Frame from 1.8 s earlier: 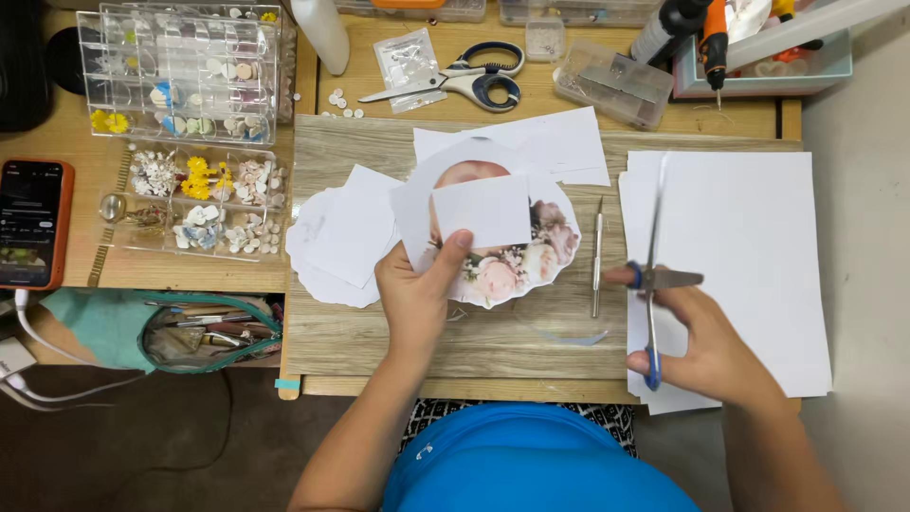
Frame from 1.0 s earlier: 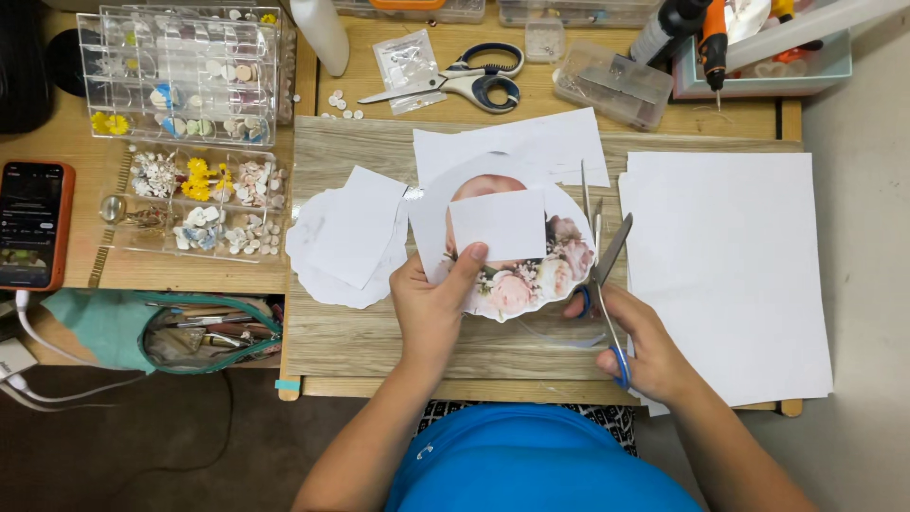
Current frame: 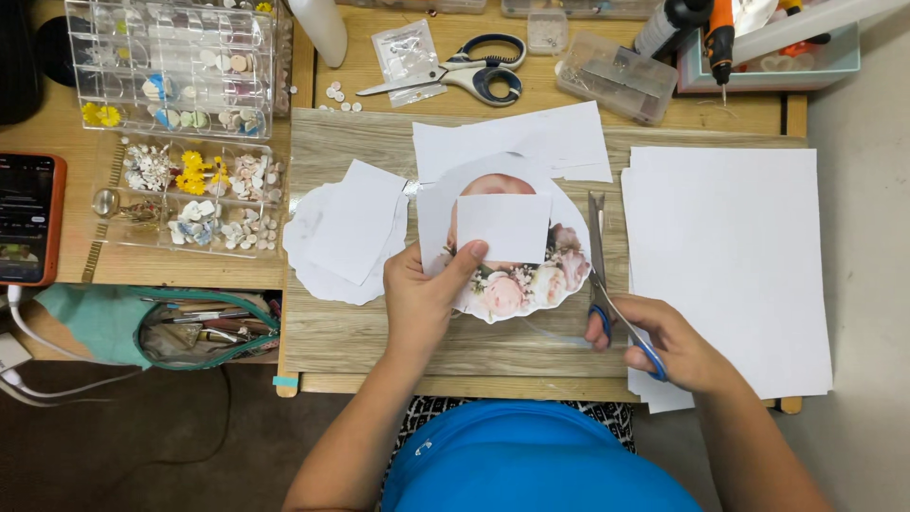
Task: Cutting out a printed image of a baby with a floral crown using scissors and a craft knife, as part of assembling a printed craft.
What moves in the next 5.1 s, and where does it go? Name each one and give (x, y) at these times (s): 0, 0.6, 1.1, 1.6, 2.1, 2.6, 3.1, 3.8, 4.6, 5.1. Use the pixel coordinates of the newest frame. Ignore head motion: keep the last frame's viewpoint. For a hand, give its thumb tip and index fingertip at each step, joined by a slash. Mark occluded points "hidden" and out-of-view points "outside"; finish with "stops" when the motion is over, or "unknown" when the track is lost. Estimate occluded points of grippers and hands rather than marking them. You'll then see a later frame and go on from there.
blue-handled scissors: (601, 292) (604, 292) (607, 290) (618, 283) (610, 283) (611, 285) (611, 284) (609, 282) (606, 287) (595, 304)
printed baby picture with floral crown: (503, 242) (512, 246) (516, 247) (523, 249) (517, 247) (523, 253) (520, 250) (519, 249) (521, 262) (515, 272)
small white paper rectangle: (502, 229) (515, 235) (518, 237) (520, 236) (517, 236) (524, 243) (518, 240) (516, 239) (522, 252) (519, 261)
left hand: (477, 250)/(463, 272) (487, 255)/(466, 282) (492, 256)/(473, 281) (504, 254)/(491, 274) (493, 255)/(476, 275) (498, 262)/(481, 285) (495, 258)/(479, 281) (493, 256)/(475, 281) (495, 263)/(467, 290) (491, 262)/(463, 288)
right hand: (621, 353)/(591, 336) (632, 355)/(606, 347) (635, 361)/(602, 346) (631, 350)/(599, 328) (636, 349)/(613, 340) (636, 352)/(604, 335) (624, 347)/(609, 339) (616, 345)/(612, 341) (637, 355)/(623, 349) (643, 365)/(625, 363)

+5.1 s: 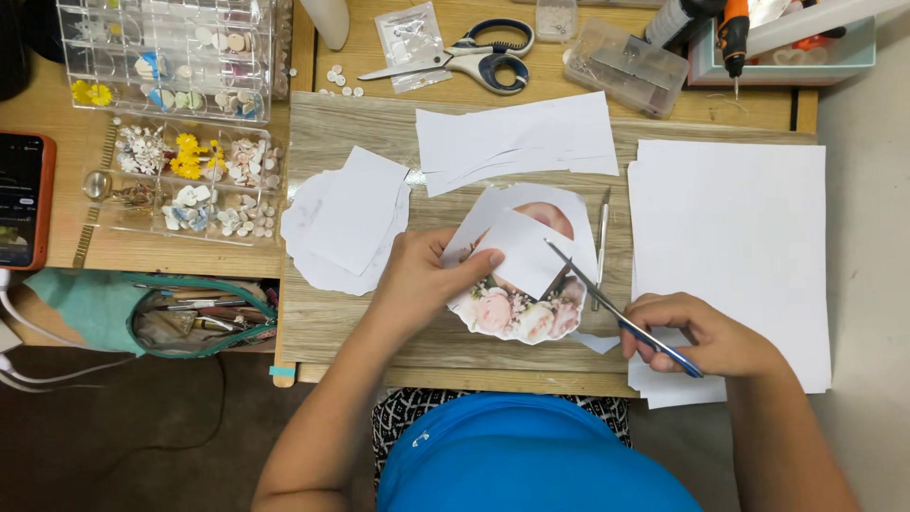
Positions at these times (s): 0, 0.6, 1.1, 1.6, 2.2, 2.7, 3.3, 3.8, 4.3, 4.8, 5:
blue-handled scissors: (600, 299) (594, 311) (597, 305) (603, 293) (606, 287) (595, 299) (594, 310) (596, 301) (612, 282) (616, 278) (618, 278)
printed baby picture with floral crown: (520, 265) (520, 274) (526, 276) (529, 267) (526, 262) (521, 271) (530, 285) (531, 275) (538, 259) (540, 252) (542, 252)
small white paper rectangle: (525, 253) (524, 263) (533, 265) (533, 255) (530, 250) (530, 260) (539, 273) (538, 267) (537, 252) (541, 237) (543, 236)
left hand: (497, 254)/(467, 280) (496, 260)/(483, 283) (504, 262)/(495, 284) (504, 256)/(480, 281) (504, 254)/(465, 284) (500, 257)/(483, 280) (510, 268)/(495, 286) (511, 266)/(510, 267) (506, 259)/(504, 225) (516, 252)/(505, 228) (517, 248)/(508, 228)
right hand: (648, 361)/(628, 359) (647, 369)/(633, 366) (650, 369)/(618, 361) (651, 360)/(619, 354) (642, 349)/(615, 346) (639, 355)/(621, 354) (655, 367)/(622, 362) (651, 363)/(618, 357) (653, 348)/(609, 341) (638, 347)/(604, 331) (637, 346)/(602, 329)

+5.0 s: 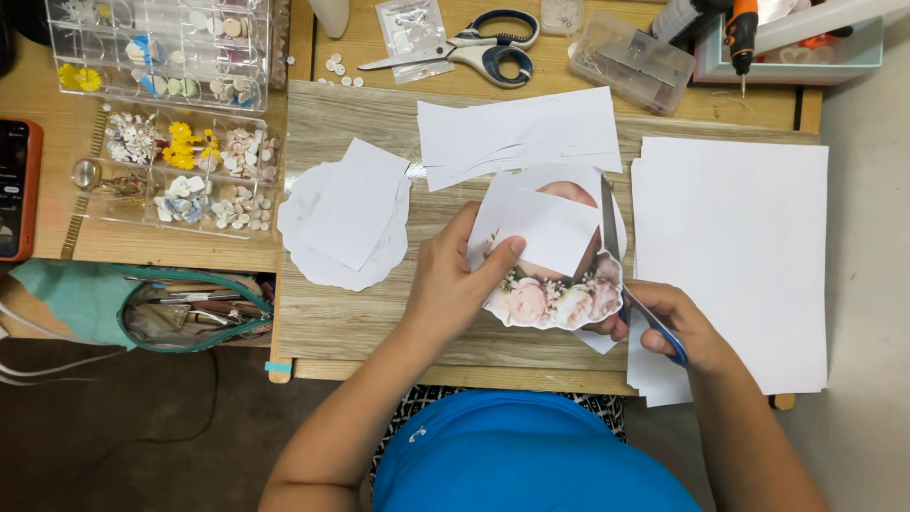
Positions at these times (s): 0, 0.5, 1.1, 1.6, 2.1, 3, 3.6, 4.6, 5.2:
small white paper rectangle: (547, 233) (549, 234) (549, 233) (548, 234) (544, 237) (542, 238) (534, 231) (533, 242) (538, 255)
left hand: (521, 245)/(512, 225) (524, 244)/(511, 233) (523, 245)/(510, 238) (522, 246)/(509, 237) (518, 253)/(494, 209) (508, 238)/(519, 227) (515, 244)/(508, 212) (513, 248)/(468, 171) (529, 263)/(503, 278)
right hand: (639, 345)/(603, 327) (629, 338)/(605, 321) (620, 331)/(610, 324) (616, 326)/(611, 322) (615, 328)/(610, 325) (615, 333)/(607, 327) (614, 333)/(605, 326) (612, 337)/(603, 329) (611, 340)/(604, 337)

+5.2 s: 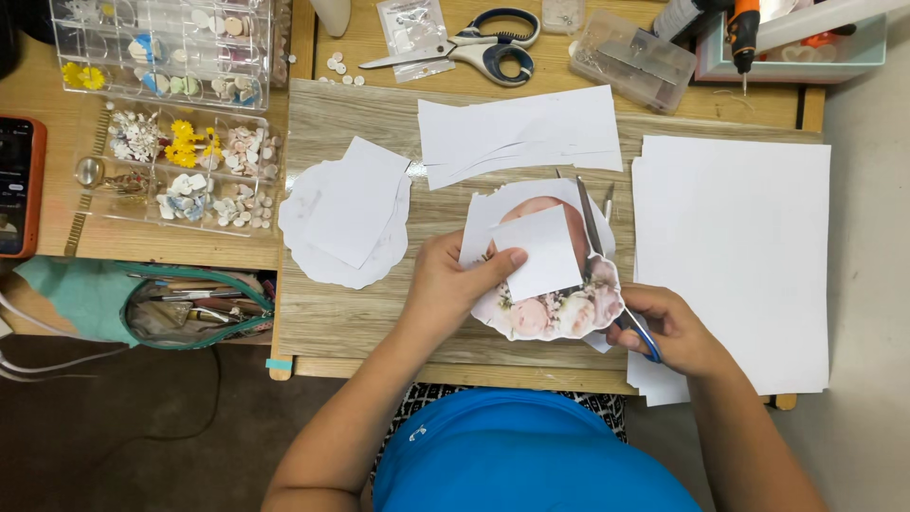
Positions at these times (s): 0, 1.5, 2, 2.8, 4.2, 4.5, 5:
blue-handled scissors: (606, 277) (605, 268) (604, 274) (606, 282) (610, 296) stops
printed baby picture with floral crown: (542, 262) (547, 266) (536, 272) (521, 282) (515, 308) (523, 321) (518, 328)
small white paper rectangle: (537, 253) (544, 258) (536, 262) (525, 271) (527, 298) (536, 309) (531, 318)
left hand: (529, 261)/(503, 276) (528, 265)/(506, 283) (517, 268)/(497, 281) (512, 268)/(486, 283) (514, 291)/(485, 295) (523, 305)/(503, 306) (522, 312)/(505, 309)
right hand: (611, 338)/(604, 336) (604, 328)/(598, 312) (617, 331)/(620, 334) (628, 340)/(620, 339) (636, 350)/(627, 347) (637, 346)/(626, 342) (643, 348)/(635, 346)

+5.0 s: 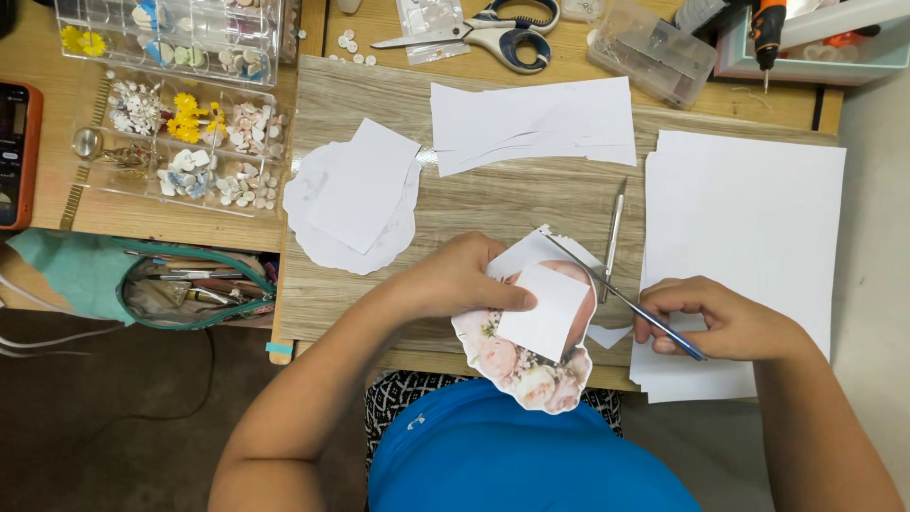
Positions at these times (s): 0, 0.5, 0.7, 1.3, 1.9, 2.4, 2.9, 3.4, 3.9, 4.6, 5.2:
blue-handled scissors: (620, 297) (613, 298) (612, 296) (600, 246) (701, 228) (700, 228) (710, 288) (607, 271) (603, 265) stops
printed baby picture with floral crown: (528, 321) (516, 327) (515, 327) (543, 330) (581, 264) (582, 224) (540, 184) (553, 188) (545, 199) (543, 203) (539, 203)
small white paper rectangle: (542, 311) (532, 317) (531, 315) (559, 319) (598, 276) (591, 241) (552, 207) (566, 209) (561, 217) (558, 220) (554, 218)
left hand: (532, 305)/(514, 302) (519, 312)/(499, 303) (521, 313)/(499, 304) (558, 312)/(542, 297) (543, 244)/(557, 224) (584, 251)/(569, 215) (529, 213)/(508, 172) (537, 213)/(555, 230) (533, 229)/(552, 240) (526, 229)/(552, 244) (524, 229)/(549, 258)
right hand: (651, 346)/(642, 343) (649, 348)/(652, 353) (655, 337)/(653, 350) (561, 315)/(568, 280) (614, 260)/(628, 252) (630, 229)/(641, 218) (797, 341)/(651, 334) (583, 347)/(567, 279) (564, 329)/(557, 269) (564, 328)/(559, 268) (560, 321)/(558, 288)

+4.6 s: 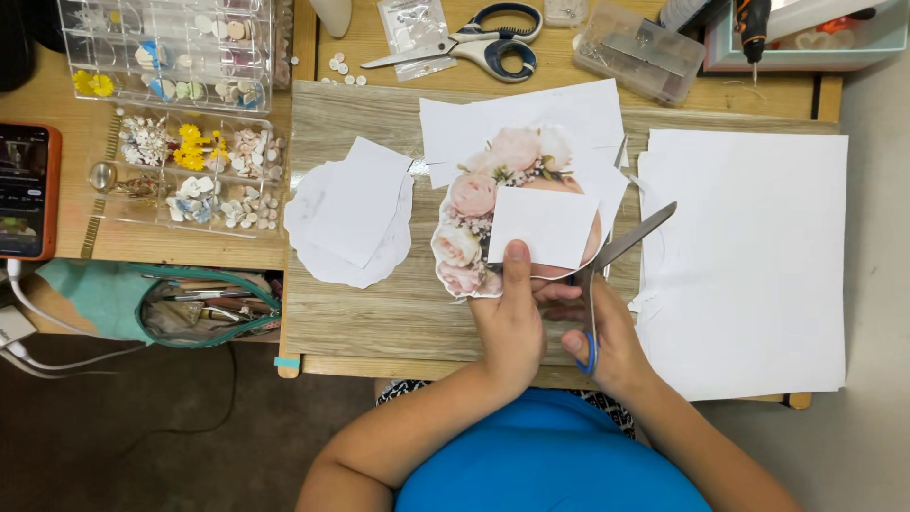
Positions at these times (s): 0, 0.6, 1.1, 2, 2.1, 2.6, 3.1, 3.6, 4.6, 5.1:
blue-handled scissors: (590, 270) (587, 270) (590, 272) (587, 276) (586, 278) (588, 280) (589, 279) (588, 278) (584, 281) (578, 287)
printed baby picture with floral crown: (526, 212) (522, 212) (521, 209) (514, 210) (512, 210) (510, 208) (513, 210) (510, 206) (505, 207) (502, 210)
small white paper rectangle: (542, 228) (538, 226) (538, 227) (531, 231) (529, 230) (524, 233) (525, 233) (521, 235) (518, 232) (519, 251)
left hand: (510, 239)/(538, 251) (509, 238)/(536, 265) (508, 236)/(523, 244) (506, 234)/(514, 239) (503, 234)/(511, 238) (508, 231)/(507, 231) (526, 241)/(522, 244) (523, 237)/(511, 234) (501, 220)/(489, 227) (509, 228)/(470, 194)
right hand: (556, 333)/(552, 273) (552, 326)/(551, 293) (564, 333)/(560, 314) (565, 336)/(564, 326) (567, 338)/(566, 328) (569, 341)/(571, 335) (574, 339)/(574, 334) (573, 339)/(573, 336) (573, 341)/(575, 338) (566, 345)/(571, 343)

